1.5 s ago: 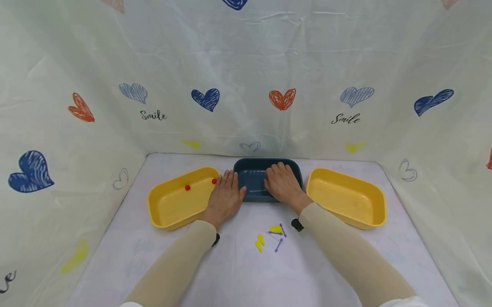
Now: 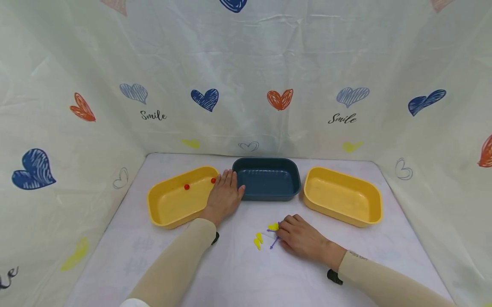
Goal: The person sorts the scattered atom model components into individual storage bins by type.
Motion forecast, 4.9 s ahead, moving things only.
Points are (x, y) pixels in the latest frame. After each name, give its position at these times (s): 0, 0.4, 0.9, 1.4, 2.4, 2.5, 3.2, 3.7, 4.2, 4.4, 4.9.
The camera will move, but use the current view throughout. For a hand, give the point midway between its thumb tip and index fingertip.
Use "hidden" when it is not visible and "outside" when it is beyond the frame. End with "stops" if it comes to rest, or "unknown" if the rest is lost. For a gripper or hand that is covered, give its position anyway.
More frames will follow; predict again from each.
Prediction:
purple bond stick: (274, 243) (274, 243) (278, 226) (280, 182) (262, 173) (261, 173) (260, 177) (259, 172) stops
right hand: (276, 241) (276, 243) (280, 226) (285, 184) (269, 173) (268, 173) (269, 174) (276, 193) (278, 233) (278, 238) (278, 240)

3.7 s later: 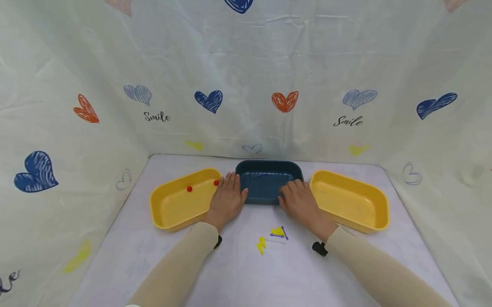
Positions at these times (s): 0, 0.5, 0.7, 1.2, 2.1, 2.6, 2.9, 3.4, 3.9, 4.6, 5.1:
white bond stick: (274, 241) (274, 241) (274, 241) (274, 240) (275, 245) (283, 228) (285, 210) (277, 196) (272, 185) (263, 177) (263, 180)
right hand: (279, 196) (282, 237) (281, 242) (282, 244) (283, 244) (284, 229) (287, 211) (286, 198) (281, 187) (272, 179) (274, 183)

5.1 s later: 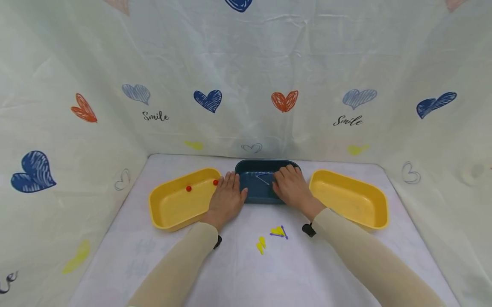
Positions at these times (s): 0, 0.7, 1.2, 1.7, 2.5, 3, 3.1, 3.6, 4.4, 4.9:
purple bond stick: (277, 235) (277, 235) (277, 235) (277, 237) (278, 233) (278, 217) (278, 210) (270, 189) (263, 174) (263, 177)
right hand: (274, 183) (281, 236) (282, 238) (280, 241) (283, 233) (283, 218) (282, 211) (275, 190) (271, 182) (270, 181)

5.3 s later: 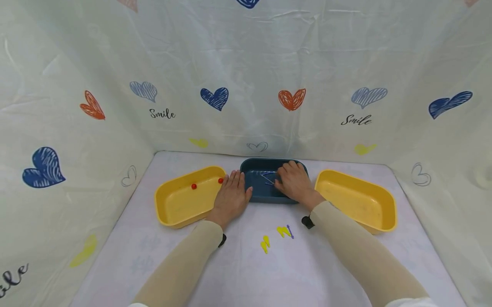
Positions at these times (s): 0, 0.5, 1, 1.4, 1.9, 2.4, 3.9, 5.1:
purple bond stick: (271, 182) (269, 195) stops
purple bond stick: (291, 231) (291, 231) (292, 230) (298, 227) (297, 230) (295, 225) (283, 180) hidden
right hand: (276, 179) (284, 209) (292, 236) (299, 233) (302, 235) (300, 228) (287, 181) (285, 178)

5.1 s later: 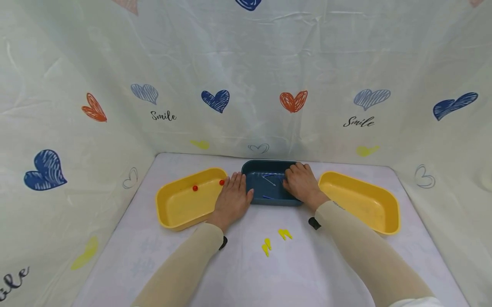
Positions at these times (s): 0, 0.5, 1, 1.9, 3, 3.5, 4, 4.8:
right hand: (286, 179) (287, 178) (285, 179) (338, 196) (389, 224) stops

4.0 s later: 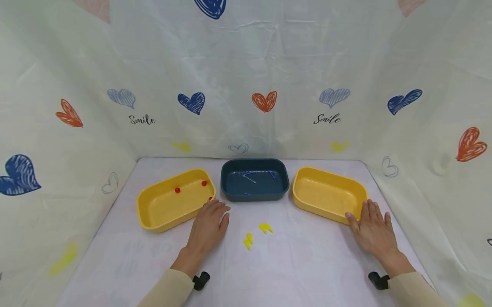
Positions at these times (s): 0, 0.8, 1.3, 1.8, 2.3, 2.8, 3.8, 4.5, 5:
small yellow connector peg: (247, 245) (247, 245) (248, 246) (247, 243) (246, 244) (258, 228) (282, 195) (313, 187) (316, 190)
left hand: (227, 214) (246, 238) (247, 247) (244, 245) (241, 247) (243, 234) (273, 193) (302, 185) (306, 188)

